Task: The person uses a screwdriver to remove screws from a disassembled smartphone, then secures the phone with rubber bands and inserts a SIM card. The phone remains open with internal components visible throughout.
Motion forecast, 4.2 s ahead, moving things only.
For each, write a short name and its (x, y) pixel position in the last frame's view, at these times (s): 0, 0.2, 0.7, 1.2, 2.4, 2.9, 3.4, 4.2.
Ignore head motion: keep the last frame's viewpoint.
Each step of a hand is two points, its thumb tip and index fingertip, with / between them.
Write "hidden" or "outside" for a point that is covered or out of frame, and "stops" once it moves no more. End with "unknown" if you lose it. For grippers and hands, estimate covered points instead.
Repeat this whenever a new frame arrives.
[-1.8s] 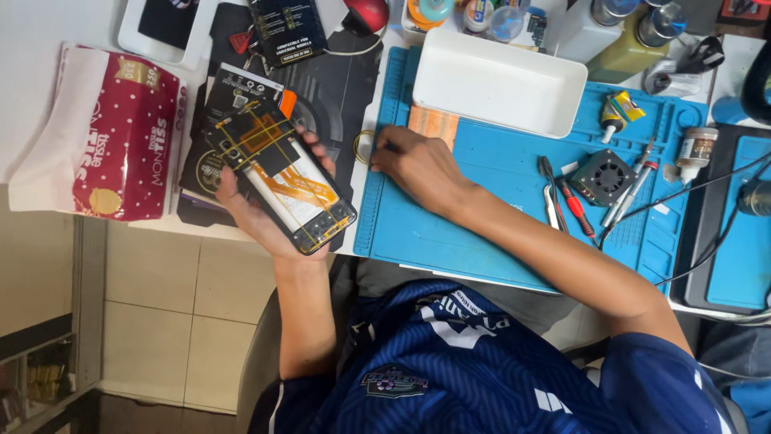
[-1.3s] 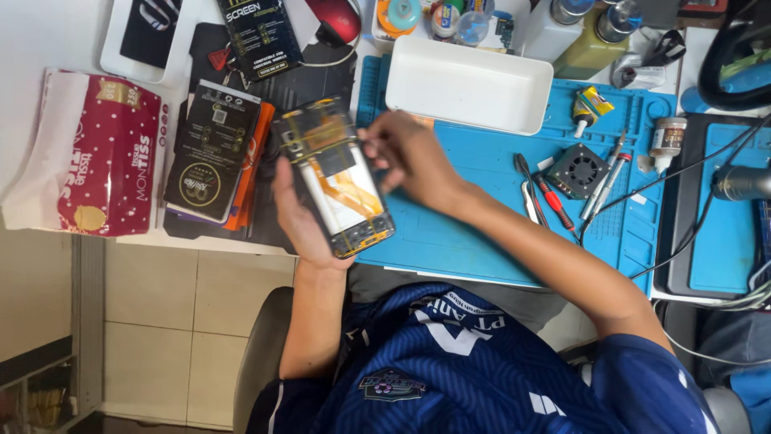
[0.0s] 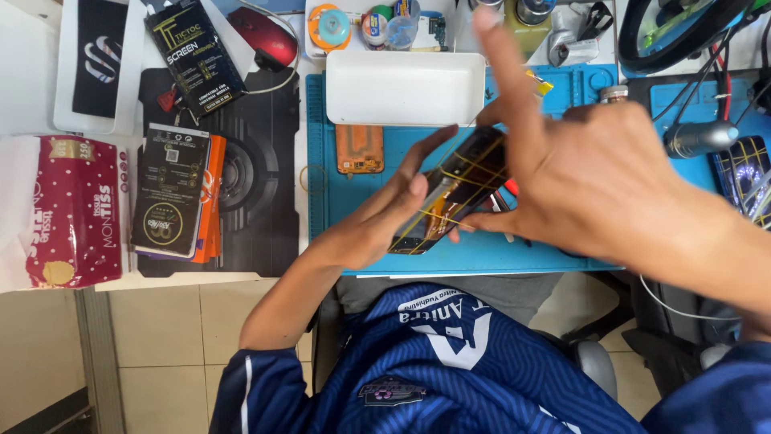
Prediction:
opened black smartphone: (451, 193) (456, 180) (446, 161) (469, 165) (445, 207) (438, 205) (444, 206) (473, 187)
yellow rubber band: (467, 181) (473, 162) (465, 140) (521, 131) (463, 201) (456, 203) (461, 204) hidden
left hand: (416, 179)/(450, 133) (397, 166)/(456, 121) (386, 139)/(480, 140) (416, 183)/(466, 119) (459, 169)/(473, 218) (449, 158)/(474, 213) (450, 163)/(488, 192) (473, 238)/(512, 145)
right hand: (465, 227)/(506, 21) (499, 196)/outside (572, 161)/(592, 67) (532, 173)/(615, 62) (492, 167)/(467, 153) (500, 235)/(486, 149) (505, 238)/(497, 154) (490, 228)/(518, 138)

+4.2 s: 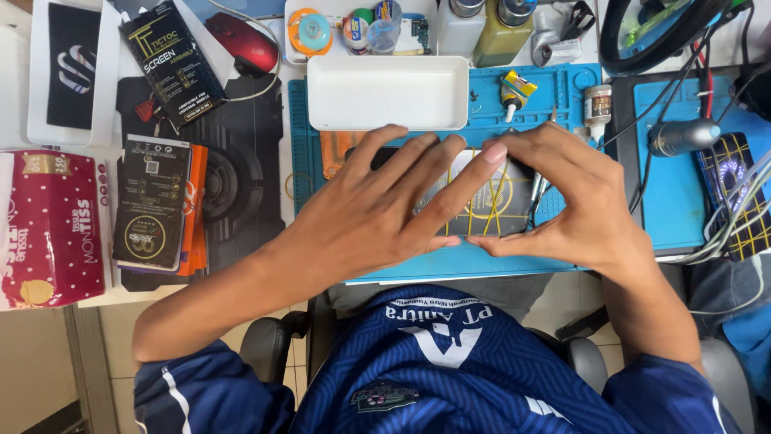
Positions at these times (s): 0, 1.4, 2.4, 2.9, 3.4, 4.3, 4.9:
opened black smartphone: (455, 193) (260, 198) (262, 213) (242, 215) (258, 212) (430, 240) (385, 218)
left hand: (458, 243)/(491, 153) (209, 210)/(262, 159) (216, 217)/(270, 173) (198, 221)/(248, 179) (215, 214)/(260, 175) (433, 248)/(413, 191) (336, 201)/(413, 186)
right hand: (475, 233)/(500, 141) (374, 43)/(371, 38) outside unknown

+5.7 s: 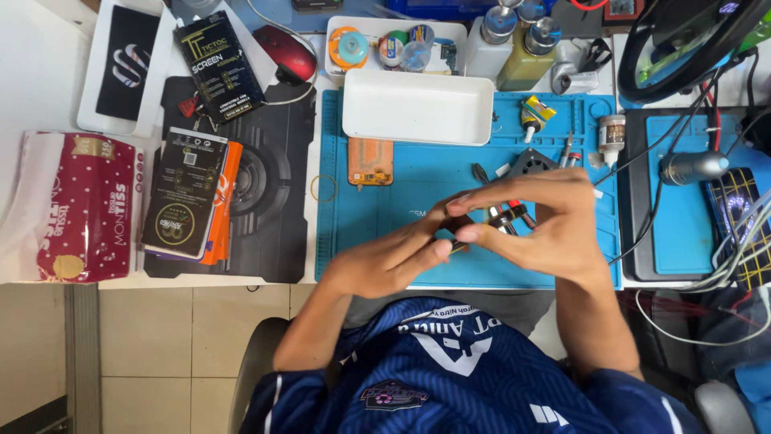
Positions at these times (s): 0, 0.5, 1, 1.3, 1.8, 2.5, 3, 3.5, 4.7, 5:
opened black smartphone: (476, 224) (410, 247) (357, 281) (345, 235) (389, 219) (423, 227) (428, 224) (411, 204) (457, 228) (424, 229)
yellow rubber band: (467, 227) (425, 239) hidden hidden hidden hidden hidden hidden hidden hidden
yellow rubber band: (323, 188) (323, 188) (323, 188) (314, 193) (498, 131) (458, 239) (442, 219) (461, 194) (472, 221) hidden
left hand: (444, 249)/(460, 217) (414, 229)/(427, 237) (337, 260)/(392, 261) (314, 218)/(375, 217) (427, 253)/(386, 164) (447, 275)/(446, 211) (443, 268)/(453, 218) (393, 202)/(419, 186) (446, 234)/(448, 223) (455, 213)/(444, 227)
right hand: (464, 229)/(466, 197) (438, 220)/(423, 220) (335, 200)/(331, 191) (333, 207)/(328, 197) (510, 134)/(508, 100) (472, 271)/(475, 199) (457, 263)/(478, 142) (508, 194)/(523, 110) (483, 213)/(476, 207) (501, 204)/(485, 205)

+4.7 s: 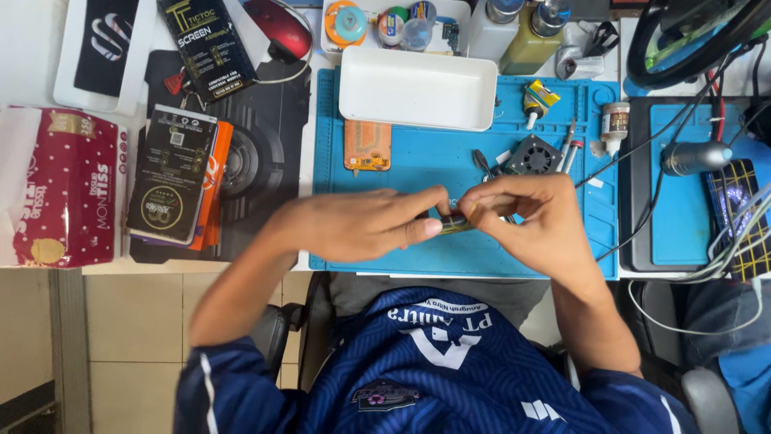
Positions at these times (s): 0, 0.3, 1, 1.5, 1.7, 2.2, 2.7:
opened black smartphone: (448, 223) (415, 224) (416, 221) (415, 229) (420, 231) (430, 87) (411, 95)
left hand: (437, 230)/(439, 217) (447, 208)/(435, 221) (450, 176)/(470, 192) (448, 177)/(468, 194) (441, 164)/(465, 180) (361, 131)/(356, 17) (380, 168)/(318, 27)
right hand: (475, 208)/(468, 201) (494, 198)/(477, 199) (482, 261)/(488, 182) (467, 271)/(473, 188) (459, 264)/(464, 188) (463, 128)/(469, 54) (443, 138)/(449, 59)

